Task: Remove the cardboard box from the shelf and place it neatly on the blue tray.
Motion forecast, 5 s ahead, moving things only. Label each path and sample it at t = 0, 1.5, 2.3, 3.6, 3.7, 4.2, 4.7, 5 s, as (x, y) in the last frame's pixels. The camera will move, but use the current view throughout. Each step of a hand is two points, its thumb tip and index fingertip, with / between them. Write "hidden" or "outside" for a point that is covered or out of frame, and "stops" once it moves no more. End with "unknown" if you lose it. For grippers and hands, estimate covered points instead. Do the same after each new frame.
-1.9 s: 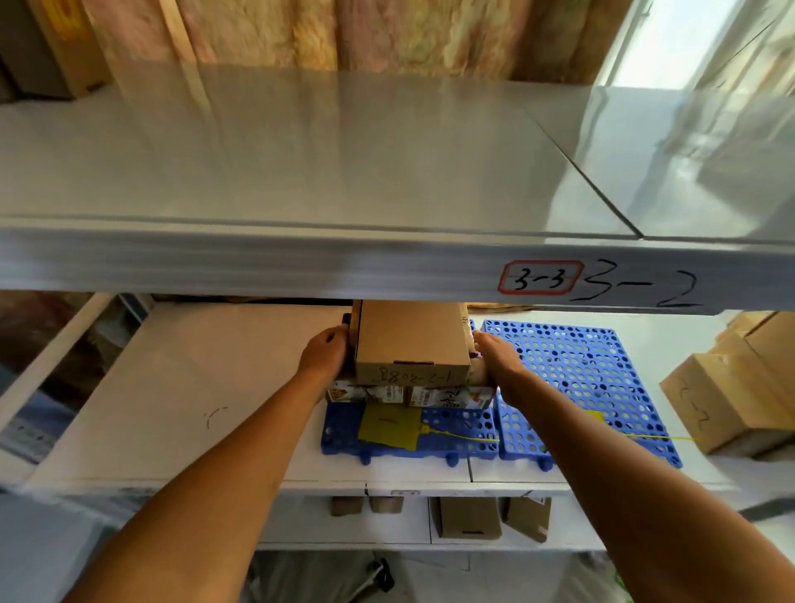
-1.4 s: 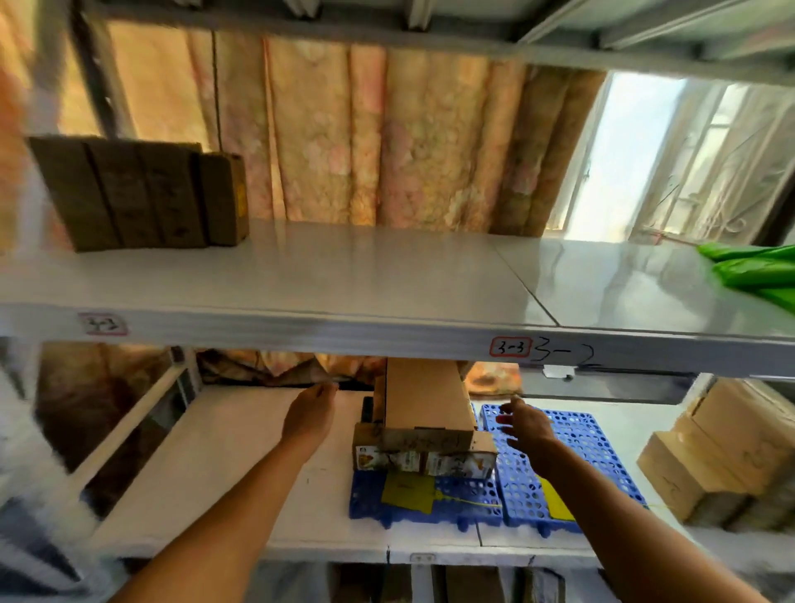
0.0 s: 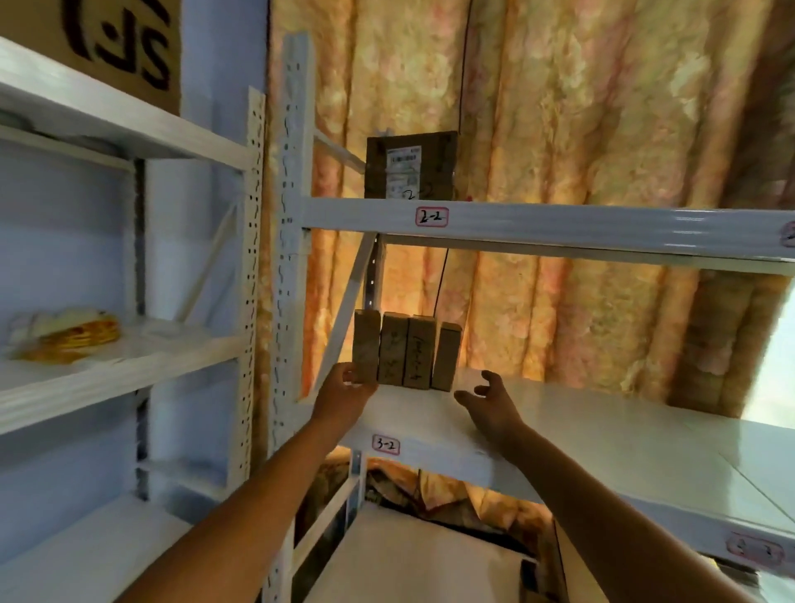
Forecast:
small cardboard box with white label marked 2-2: (365, 346) (380, 340) (381, 342) (586, 384) (666, 414) outside outside outside
small cardboard box with yellow sticker: (446, 356) (463, 349) (462, 349) (652, 392) (734, 417) outside outside outside
small cardboard box marked 3-4: (393, 348) (406, 345) (409, 350) (397, 367) stops
small cardboard box marked 2-3: (420, 352) (434, 349) (434, 351) (434, 368) stops
left hand: (377, 377)/(360, 365) (383, 340)/(382, 345) (388, 342)/(378, 343) (599, 379)/(547, 350) (680, 408)/(617, 373) outside outside outside
right hand: (454, 388)/(480, 371) (442, 366)/(451, 348) (449, 349)/(458, 352) (667, 401)/(680, 370) (761, 429)/(768, 391) outside outside outside

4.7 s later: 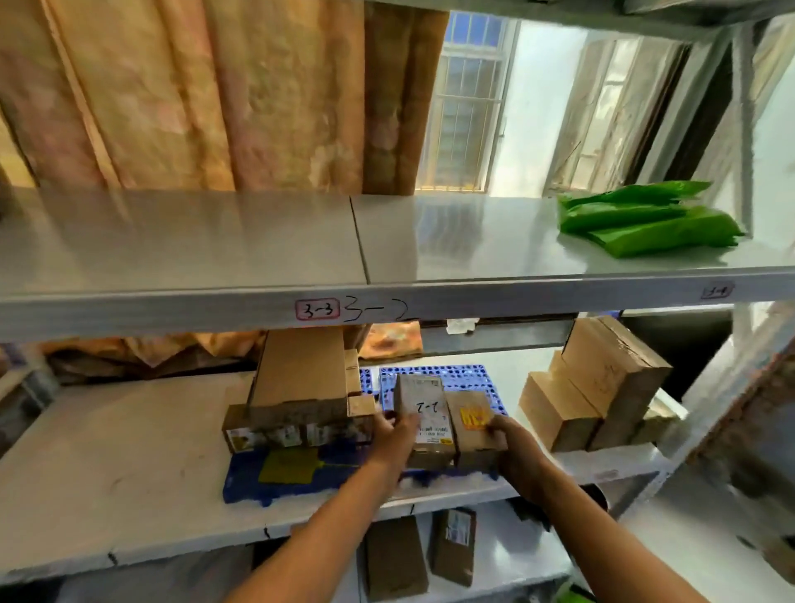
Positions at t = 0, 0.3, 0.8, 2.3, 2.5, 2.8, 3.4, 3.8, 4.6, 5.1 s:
small cardboard box with white label marked 2-2: (425, 418) (425, 388) (410, 381) (395, 376) stops
small cardboard box with yellow sticker: (475, 426) (478, 409) (460, 387) (429, 377) stops
small cardboard box marked 3-4: outside outside outside outside outside outside outside outside outside (60, 216)
small cardboard box marked 2-3: outside outside outside outside outside outside outside outside outside (240, 208)
left hand: (418, 413)/(398, 412) (420, 391)/(409, 389) (431, 397)/(418, 378) (277, 395)/(285, 397) outside/(18, 436) outside outside outside outside (96, 269)/(2, 182)
right hand: (486, 422)/(477, 425) (488, 405)/(485, 409) (470, 392)/(473, 384) (285, 437)/(279, 461) outside outside outside outside outside (241, 258)/(246, 257)

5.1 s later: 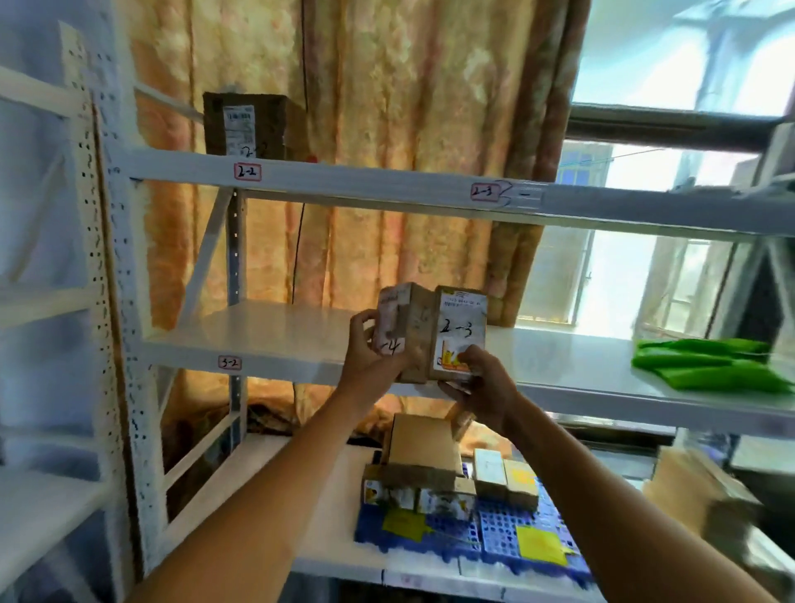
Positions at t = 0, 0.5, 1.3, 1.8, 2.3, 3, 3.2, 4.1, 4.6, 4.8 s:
small cardboard box marked 3-4: (405, 331) (522, 417) (498, 521) (539, 507) (535, 499) (592, 478) (566, 472) (524, 465) (532, 484) (523, 496)
small cardboard box marked 2-3: (458, 333) (576, 413) (542, 531) (575, 497) (549, 485) stops
left hand: (421, 350)/(388, 318) (533, 412)/(508, 374) (501, 513)/(485, 517) (533, 495)/(530, 508) (531, 488)/(521, 500) (539, 489)/(532, 485) (521, 475)/(514, 467) (503, 490)/(494, 478) (505, 474)/(505, 470) (504, 494)/(496, 491)
right hand: (454, 353)/(446, 353) (583, 449)/(573, 429) (547, 543)/(548, 550) (577, 500)/(587, 514) (564, 484)/(566, 497) (600, 483)/(600, 489) (583, 473)/(580, 478) (537, 457)/(534, 467) (552, 477)/(550, 486) (545, 482)/(548, 486)

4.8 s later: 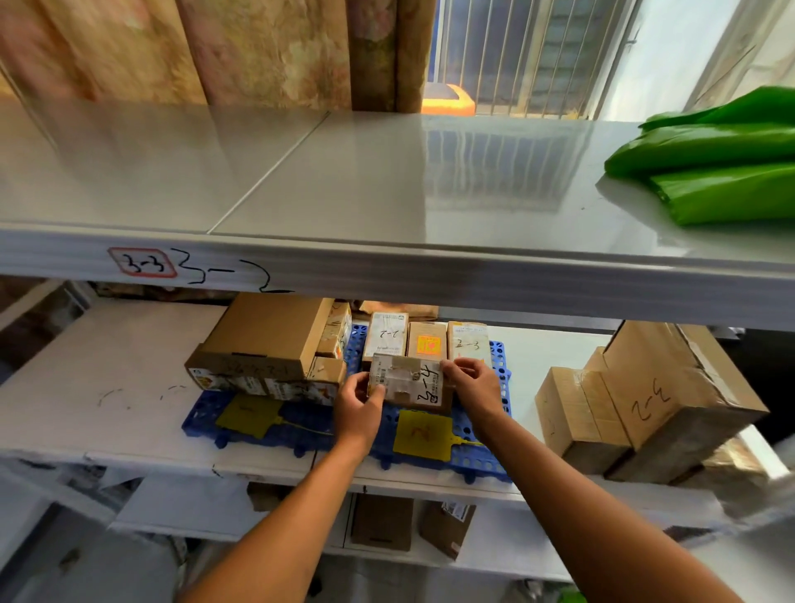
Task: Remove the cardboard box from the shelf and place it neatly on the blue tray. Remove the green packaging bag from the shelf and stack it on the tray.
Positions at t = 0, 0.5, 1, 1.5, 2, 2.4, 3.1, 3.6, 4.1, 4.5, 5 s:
small cardboard box marked 3-4: (409, 382) (397, 386) (398, 394) stops
green packaging bag: hidden hidden hidden hidden hidden hidden (770, 178) outside outside (433, 133) (460, 217)
green packaging bag: hidden hidden hidden hidden hidden hidden hidden hidden (336, 107) (312, 134) (657, 71)
left hand: (380, 382)/(374, 375) (367, 392)/(358, 378) (355, 403)/(345, 386) (388, 424)/(411, 407) outside outside (769, 124)/(772, 112) outside (447, 195)/(528, 136) (472, 213)/(496, 147) (466, 293)/(481, 218)
right hand: (444, 363)/(452, 365) (431, 384)/(440, 373) (460, 373)/(449, 382) (509, 428)/(532, 398) outside outside outside outside outside/(567, 69) (476, 99)/(480, 163) (700, 138)/(700, 80)

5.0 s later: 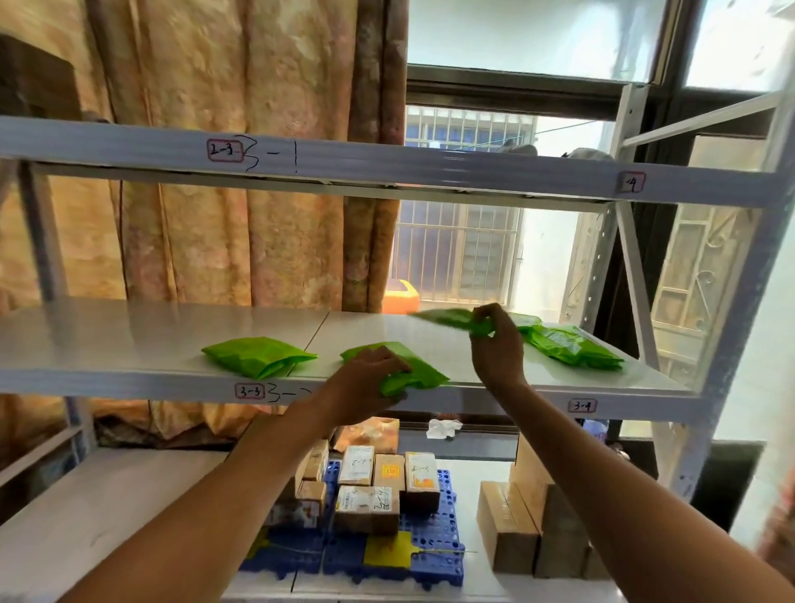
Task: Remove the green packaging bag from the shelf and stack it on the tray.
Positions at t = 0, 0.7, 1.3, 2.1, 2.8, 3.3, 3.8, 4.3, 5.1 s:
green packaging bag: (257, 356) (257, 356) (257, 356) (257, 356) (257, 356) (257, 356) (257, 356) (257, 356) (432, 352)
green packaging bag: (400, 367) (391, 361) (369, 361) (341, 502) (365, 480) (365, 471) stops
green packaging bag: (457, 321) (438, 355) (440, 362) (436, 503) (407, 482) (399, 471) (400, 465) stops
left hand: (404, 399)/(409, 368) (395, 353)/(359, 320) (366, 357)/(366, 347) (332, 497)/(323, 489) (352, 465)/(339, 463) (357, 457)/(347, 453) (340, 444)/(347, 440) (254, 392)/(238, 347) (432, 370)/(434, 354)
right hand: (479, 339)/(472, 323) (435, 368)/(460, 336) (437, 369)/(451, 350) (438, 497)/(444, 499) (415, 466)/(416, 469) (422, 448)/(419, 454) (381, 476)/(378, 475) (314, 366)/(320, 363) (520, 346)/(518, 313)

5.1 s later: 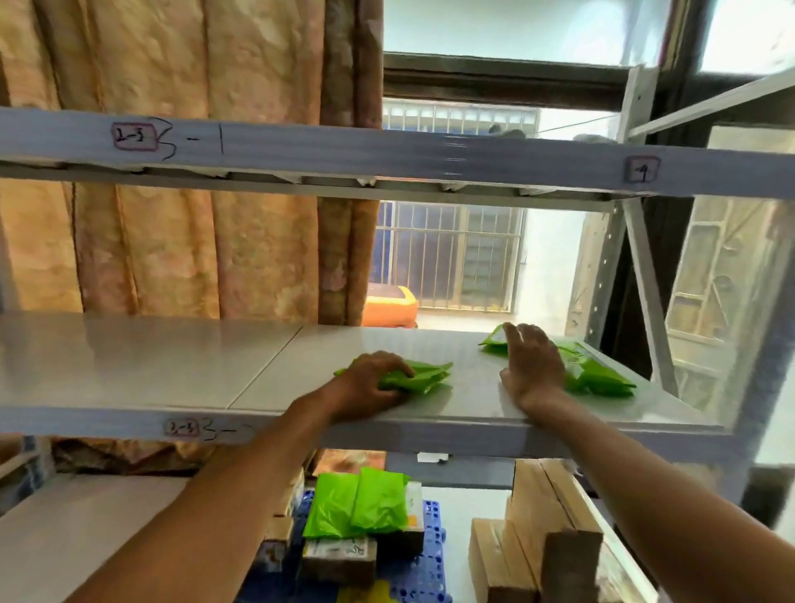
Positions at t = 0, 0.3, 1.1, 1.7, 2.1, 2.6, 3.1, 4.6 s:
green packaging bag: (407, 375) (405, 356) (379, 328) (379, 329) (384, 328) (379, 340) (280, 449) (343, 498)
green packaging bag with white label: (499, 338) (511, 336) (509, 339) (483, 351) (472, 333) (459, 332) (382, 456) (382, 502)
left hand: (405, 399)/(409, 378) (401, 372)/(402, 347) (382, 332)/(381, 328) (383, 332)/(381, 327) (387, 332)/(384, 324) (377, 345)/(375, 342) (256, 472)/(265, 451) (345, 496)/(328, 476)
right hand: (513, 368)/(510, 328) (509, 354)/(508, 344) (471, 350)/(486, 338) (479, 349)/(502, 349) (465, 347)/(485, 303) (455, 332)/(494, 288) (375, 464)/(409, 403) (387, 495)/(398, 470)

